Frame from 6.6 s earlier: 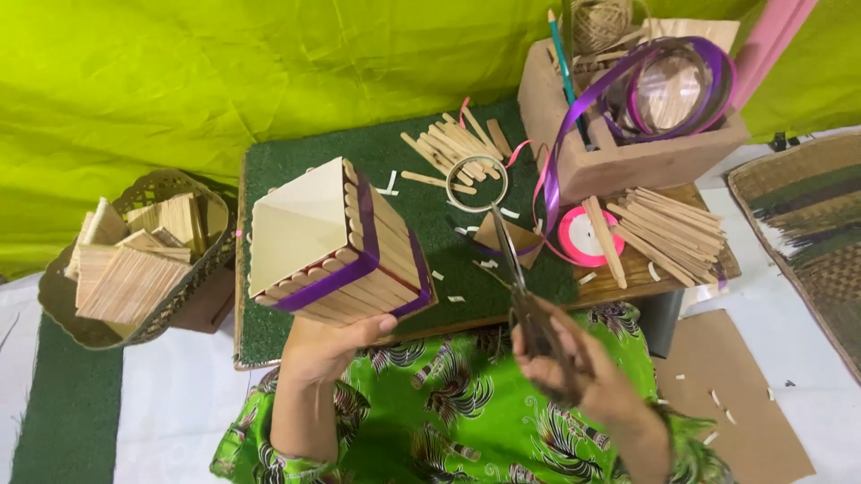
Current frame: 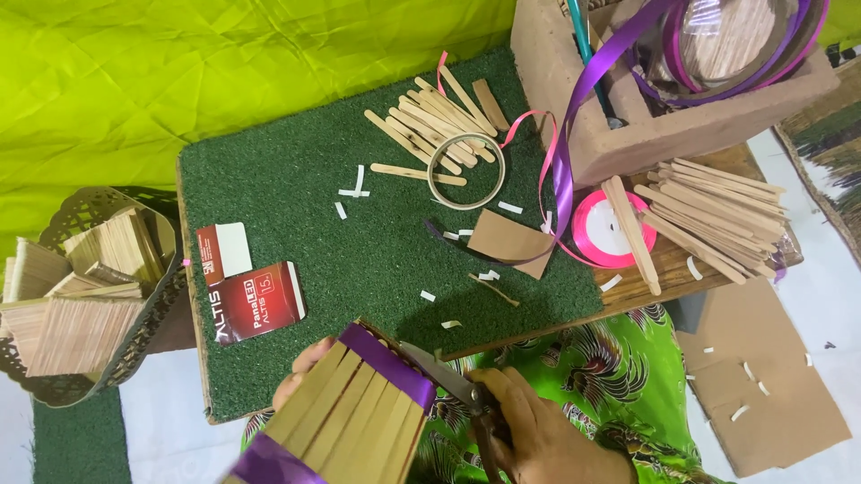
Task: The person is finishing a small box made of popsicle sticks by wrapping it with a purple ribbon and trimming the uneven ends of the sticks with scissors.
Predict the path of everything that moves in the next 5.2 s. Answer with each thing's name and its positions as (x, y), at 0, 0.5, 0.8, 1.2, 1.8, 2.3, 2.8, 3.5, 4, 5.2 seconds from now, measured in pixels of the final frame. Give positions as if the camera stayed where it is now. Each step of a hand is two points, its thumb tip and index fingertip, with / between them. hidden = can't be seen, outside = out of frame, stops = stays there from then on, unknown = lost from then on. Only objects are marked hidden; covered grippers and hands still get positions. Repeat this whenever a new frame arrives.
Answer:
popsicle stick box with purple ribbon: hidden hidden hidden hidden (345, 439) (372, 449) (388, 455) (380, 453) stops
large metal scissors with dark handles: (474, 399) (490, 400) (479, 401) (474, 413) (483, 416) (481, 432) (490, 453) (489, 449) stops
right hand: (474, 418)/(469, 376) (490, 436)/(485, 378) (478, 435)/(477, 391) (477, 451)/(482, 400) outside/(469, 413) (502, 457)/(483, 448) (516, 481)/(490, 461) (515, 471)/(489, 460) (512, 473)/(486, 454) (512, 473)/(489, 450)

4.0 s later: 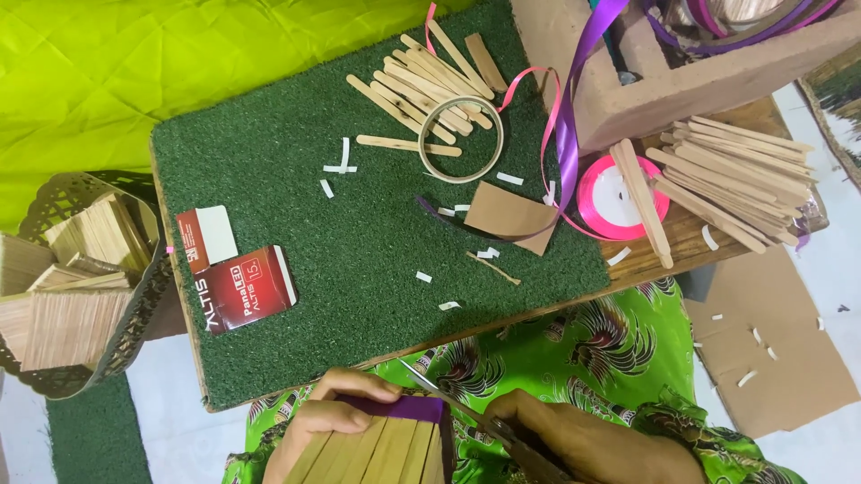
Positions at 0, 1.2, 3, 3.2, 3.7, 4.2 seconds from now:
popsicle stick box with purple ribbon: (373, 444) (376, 445) (367, 348) (370, 346) (388, 338) (374, 398)
large metal scissors with dark handles: (490, 426) (491, 424) (514, 307) (521, 304) (517, 300) (478, 308)
left hand: (357, 450)/(361, 425) (363, 440)/(367, 428) (427, 411)/(403, 340) (394, 469)/(381, 333) (344, 401)/(348, 324) (342, 455)/(344, 339)
right hand: (516, 454)/(489, 434) (516, 455)/(492, 431) (474, 388)/(466, 304) (483, 379)/(470, 305) (497, 377)/(479, 330) (471, 374)/(446, 331)

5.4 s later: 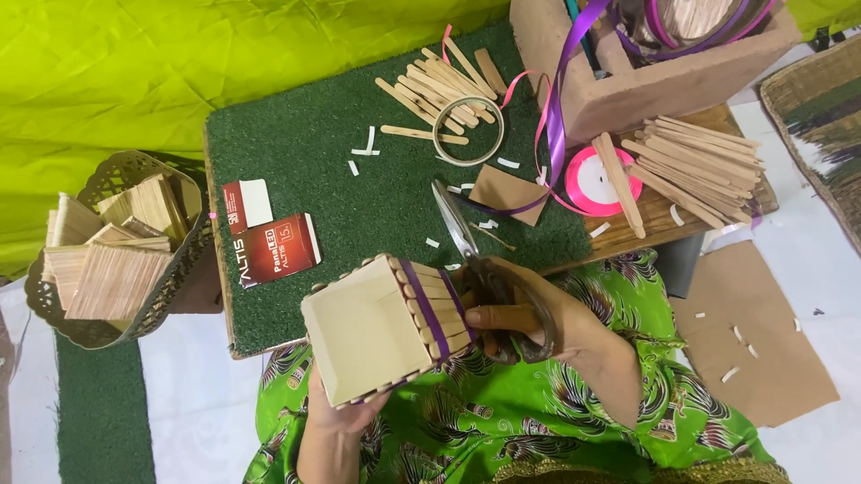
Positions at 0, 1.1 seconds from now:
popsicle stick box with purple ribbon: (383, 328) (385, 303)
left hand: (337, 338)/(367, 335) (369, 335)/(396, 317)
right hand: (469, 316)/(450, 286) (466, 325)/(474, 259)

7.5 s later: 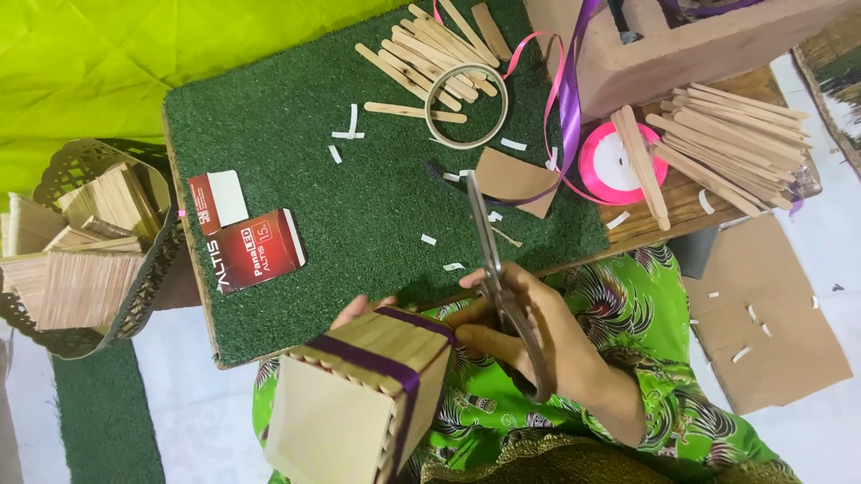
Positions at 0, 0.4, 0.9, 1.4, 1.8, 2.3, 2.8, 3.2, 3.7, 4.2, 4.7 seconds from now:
popsicle stick box with purple ribbon: (361, 397) (340, 396) (342, 331) (350, 316) (328, 258) (361, 211) (360, 226) (345, 245) stops
large metal scissors with dark handles: (500, 289) (506, 293) (519, 318) (523, 303) (516, 227) (516, 169) (506, 182) (516, 189) stops
right hand: (462, 339)/(461, 291) (460, 341)/(459, 290) (466, 388)/(467, 322) (467, 359)/(472, 306) (525, 279)/(530, 211) (530, 207)/(517, 159) (505, 223)/(497, 176) (420, 278)/(386, 169) (395, 313)/(377, 167) (401, 198)/(350, 138) (416, 231)/(361, 148)

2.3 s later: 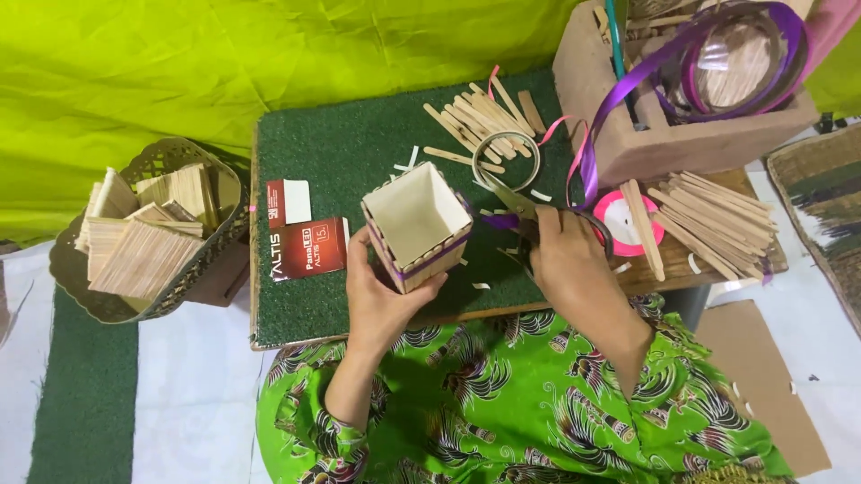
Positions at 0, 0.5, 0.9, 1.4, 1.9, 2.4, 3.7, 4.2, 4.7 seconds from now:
popsicle stick box with purple ribbon: (417, 226) (411, 240) (406, 246) (406, 245) (406, 245) (406, 245) (420, 238) stops
left hand: (445, 282)/(383, 231) (444, 304)/(385, 237) (436, 316)/(363, 212) (433, 344)/(358, 220) (329, 267)/(349, 200) (368, 284)/(345, 208) (420, 308)/(365, 209) stops
right hand: (543, 249)/(538, 209) (525, 256)/(523, 217) (452, 289)/(442, 197) (438, 305)/(438, 193) (463, 210)/(419, 172) (472, 235)/(426, 179) (442, 297)/(436, 208) (437, 304)/(443, 200) (438, 305)/(430, 199)

